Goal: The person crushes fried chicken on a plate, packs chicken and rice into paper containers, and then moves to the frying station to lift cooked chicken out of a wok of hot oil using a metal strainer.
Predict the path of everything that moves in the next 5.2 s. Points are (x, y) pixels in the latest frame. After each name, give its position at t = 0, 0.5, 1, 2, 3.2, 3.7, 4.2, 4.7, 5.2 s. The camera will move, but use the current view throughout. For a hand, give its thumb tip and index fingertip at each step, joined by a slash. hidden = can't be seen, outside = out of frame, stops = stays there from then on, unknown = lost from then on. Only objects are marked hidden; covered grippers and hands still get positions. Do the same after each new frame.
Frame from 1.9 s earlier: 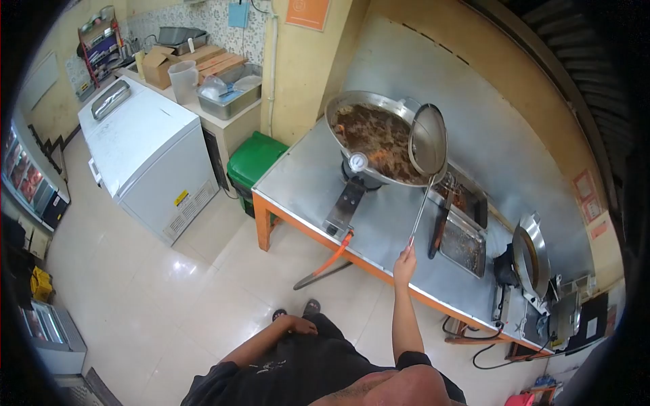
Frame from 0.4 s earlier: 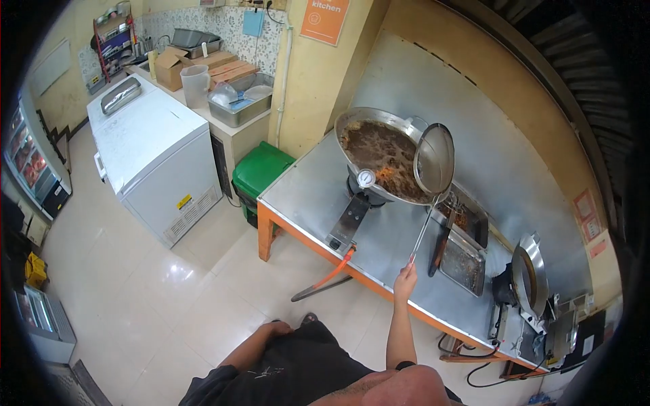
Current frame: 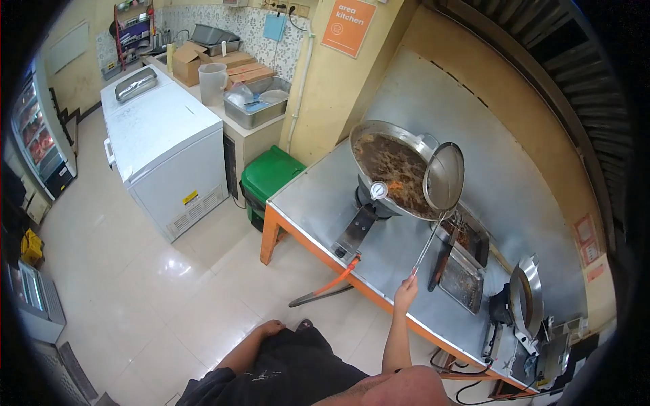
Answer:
long-handled metal mesh strainer: (444, 179) (444, 179) (444, 179) (444, 180) (445, 185) (466, 162) (452, 151) (455, 155) (454, 161)
left hand: (287, 326)/(284, 329) (284, 330)/(281, 335) (284, 332)/(279, 336) (277, 340)/(275, 338) (269, 343)/(268, 339) (330, 251)/(328, 242) (388, 199)/(386, 183) stops
right hand: (412, 276)/(412, 269) (410, 275)/(412, 267) (410, 275)/(409, 270) (410, 274)/(408, 271) (411, 279)/(411, 273) (448, 265)/(453, 257) (467, 257)/(478, 245) (468, 262)/(478, 250) (469, 266)/(478, 255)

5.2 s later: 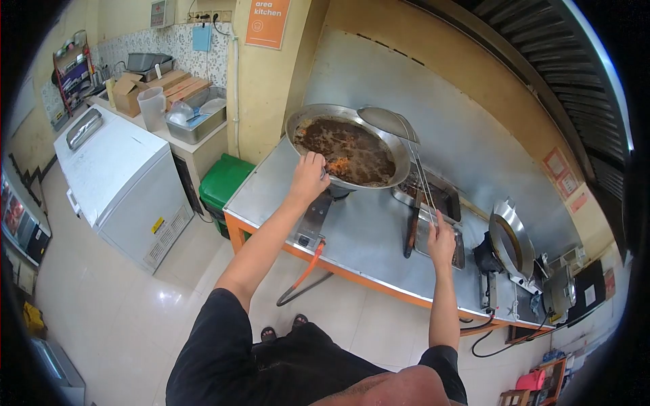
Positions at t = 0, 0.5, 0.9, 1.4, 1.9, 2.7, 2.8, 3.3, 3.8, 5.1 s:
long-handled metal mesh strainer: (389, 124) (384, 124) (387, 132) (345, 132) (311, 136) (311, 147) (313, 148) (339, 154) (337, 151) (348, 145)
dial probe thermometer: (324, 170) (326, 161) (325, 160) (325, 155) stops
batch of fried chicken pieces: (342, 161) (342, 161) (342, 161) (342, 161) (342, 161) (342, 161) (342, 161) (365, 164) (359, 161) (352, 138)
left hand: (325, 176)/(322, 164) (324, 177)/(318, 166) (323, 178)/(315, 168) (322, 177)/(312, 171) stops
right hand: (432, 225)/(439, 211) (428, 224)/(436, 209) (430, 225)/(439, 210) (404, 213)/(411, 195) (396, 205)/(388, 186) (392, 194)/(384, 189) (392, 192)/(385, 188) (385, 191)/(384, 185) (389, 186)/(391, 184) (374, 180)/(375, 178)

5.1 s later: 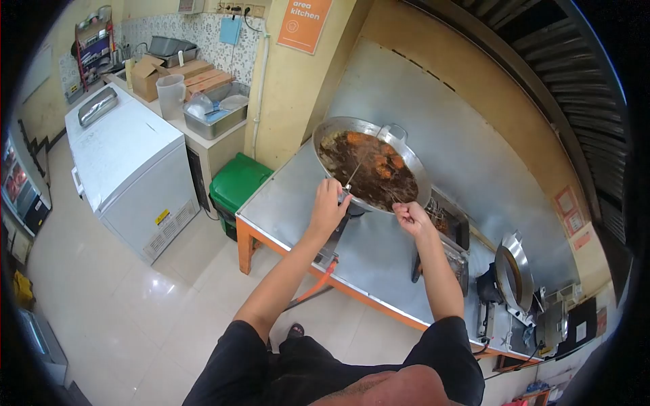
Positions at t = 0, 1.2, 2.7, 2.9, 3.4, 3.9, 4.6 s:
long-handled metal mesh strainer: (378, 167) (389, 170) (395, 166) (401, 171) (411, 180) (413, 183) hidden
batch of fried chicken pieces: (384, 162) (406, 161) (413, 161) (421, 165) (434, 174) (439, 178) hidden
right hand: (399, 207)/(400, 204) (424, 215)/(422, 213) (413, 232)/(413, 236) (415, 244)/(413, 248) (419, 263)/(418, 266) (426, 270)/(425, 271) unknown

